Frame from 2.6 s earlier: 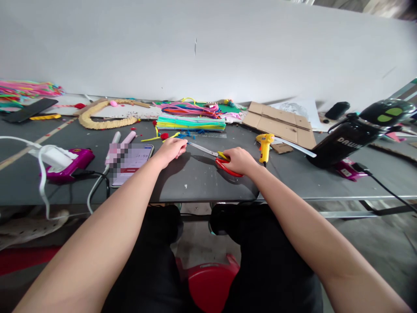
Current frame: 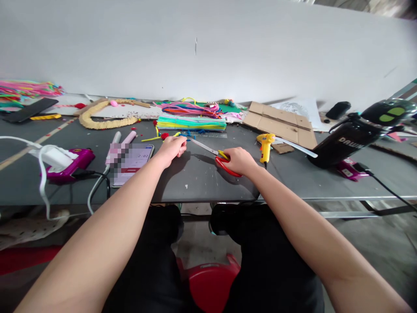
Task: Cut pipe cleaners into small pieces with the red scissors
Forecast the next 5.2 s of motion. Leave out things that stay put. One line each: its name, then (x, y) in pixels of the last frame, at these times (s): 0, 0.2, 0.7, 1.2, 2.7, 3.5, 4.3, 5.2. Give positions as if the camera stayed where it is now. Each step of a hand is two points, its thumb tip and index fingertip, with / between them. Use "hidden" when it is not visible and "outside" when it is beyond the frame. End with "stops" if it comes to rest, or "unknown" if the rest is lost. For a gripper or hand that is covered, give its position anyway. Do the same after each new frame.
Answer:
red and yellow-handled scissors: (218, 155) (218, 155) (218, 155) (218, 155) (218, 155) (234, 131) (232, 130) (231, 128)
short blue pipe cleaner piece: (188, 139) (188, 139) (190, 140) (189, 139) (188, 139) (208, 146) (206, 148) (204, 148)
left hand: (187, 140)/(184, 145) (188, 140)/(183, 146) (189, 140)/(182, 147) (189, 140)/(183, 147) (188, 139)/(183, 146) (209, 142)/(201, 158) (208, 151)/(205, 149) (205, 145)/(203, 150)
right hand: (217, 160)/(226, 163) (219, 160)/(227, 163) (218, 161)/(226, 163) (218, 160)/(227, 164) (218, 160)/(228, 164) (216, 146)/(220, 147) (211, 146)/(216, 146) (207, 147)/(216, 146)

